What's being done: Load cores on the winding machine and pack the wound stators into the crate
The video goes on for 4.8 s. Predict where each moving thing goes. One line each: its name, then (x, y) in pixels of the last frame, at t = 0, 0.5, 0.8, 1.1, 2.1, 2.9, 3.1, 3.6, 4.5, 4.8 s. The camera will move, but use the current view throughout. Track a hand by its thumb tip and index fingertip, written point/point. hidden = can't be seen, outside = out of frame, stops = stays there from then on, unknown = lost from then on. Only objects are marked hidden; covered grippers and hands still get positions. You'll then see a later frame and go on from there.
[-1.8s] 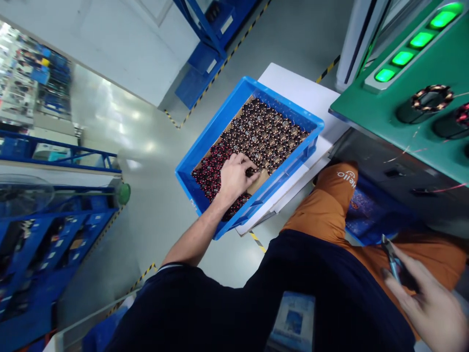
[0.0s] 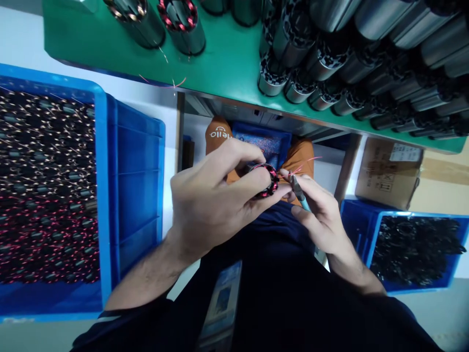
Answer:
blue-handled wire cutters: (298, 192) (301, 194) (297, 176) (292, 181) (284, 171) (268, 161) (268, 163) (252, 169) (303, 189) (304, 189)
red-wound stator: (265, 181) (264, 182) (257, 158) (265, 159) (251, 149) (80, 228) (87, 219) hidden hidden hidden
red-wound stator: (183, 25) (183, 25) (183, 25) (183, 25) (183, 25) (183, 25) (183, 25) (183, 25) (268, 151) (268, 171)
left hand: (288, 179)/(268, 184) (289, 187)/(268, 190) (277, 169)/(260, 169) (292, 162)/(270, 166) (270, 143)/(261, 153) (113, 211)/(104, 212) (111, 210)/(106, 210) (46, 192)/outside (289, 162)/(275, 165) (292, 176)/(275, 176)
right hand: (291, 206)/(280, 172) (293, 202)/(275, 179) (287, 189)/(284, 157) (282, 189)/(278, 159) (273, 183)/(269, 153) (265, 177)/(267, 147) (266, 178)/(266, 148) (252, 184)/(249, 158) (295, 199)/(282, 175) (297, 203)/(284, 169)

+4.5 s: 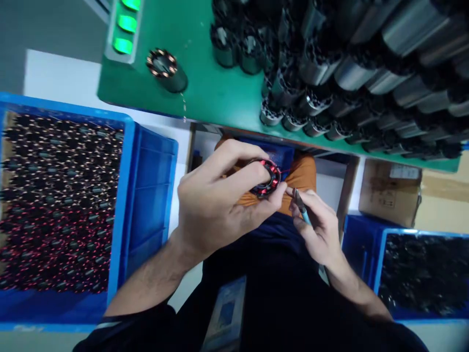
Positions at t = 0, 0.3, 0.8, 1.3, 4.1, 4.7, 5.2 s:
blue-handled wire cutters: (301, 206) (301, 207) (300, 207) (304, 194) hidden (284, 192) (292, 203)
red-wound stator: (265, 178) (267, 193) (266, 196) (260, 184) (70, 257) hidden hidden
copper-wound stator: (167, 70) (167, 70) (167, 70) (167, 70) (167, 70) (163, 68) (253, 185)
left hand: (284, 186)/(272, 189) (289, 196)/(273, 197) (285, 202)/(270, 204) (282, 200)/(269, 196) (95, 246)/(86, 241) (188, 85)/(179, 69) (278, 191)/(264, 192)
right hand: (294, 216)/(281, 194) (296, 220)/(282, 189) (293, 220)/(278, 190) (293, 204)/(280, 184) unknown

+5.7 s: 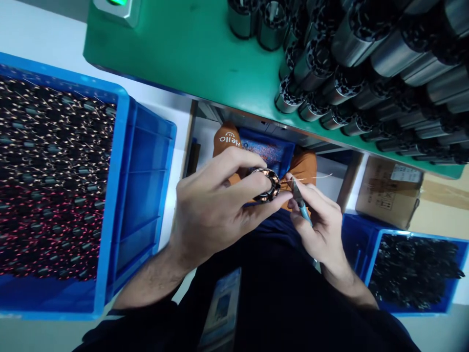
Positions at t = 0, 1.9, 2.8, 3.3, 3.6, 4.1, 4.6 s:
blue-handled wire cutters: (300, 199) hidden (267, 189) (259, 195) (262, 198) (278, 202) (273, 193)
copper-wound stator: (265, 185) outside (96, 198) hidden hidden hidden hidden
left hand: (290, 196)/(274, 194) (18, 220)/(3, 222) (116, 198)/(114, 197) (60, 169)/(50, 160) outside outside outside/(5, 243)

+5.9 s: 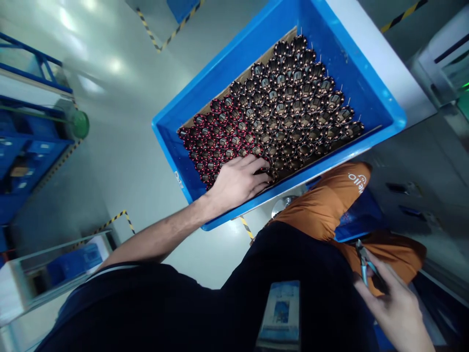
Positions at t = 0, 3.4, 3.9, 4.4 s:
brown cardboard sheet: hidden hidden (184, 192) outside
right hand: (357, 272)/(359, 253) (380, 281)/(376, 282) (364, 251)/(361, 248) (336, 244)/(334, 238)

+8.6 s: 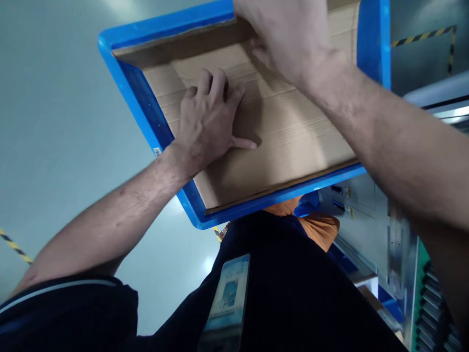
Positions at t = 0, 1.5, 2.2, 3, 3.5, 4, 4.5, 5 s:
brown cardboard sheet: (260, 117) (250, 130) (244, 108) (256, 112) (284, 104) (277, 105) (269, 104) (251, 120)
left hand: (254, 138)/(245, 89) (262, 123)/(245, 48) (296, 175)/(305, 138) (298, 176)/(306, 139) (300, 164)/(308, 138) (228, 100)/(224, 98) (217, 93)/(200, 67) (238, 87)/(203, 60)
right hand: (232, 18)/(247, 7) (298, 67)/(315, 26) (305, 163)/(327, 129) (295, 67)/(307, 34) (164, 116)/(144, 79) (197, 180)/(176, 147) (231, 197)/(207, 178) (262, 93)/(255, 61)

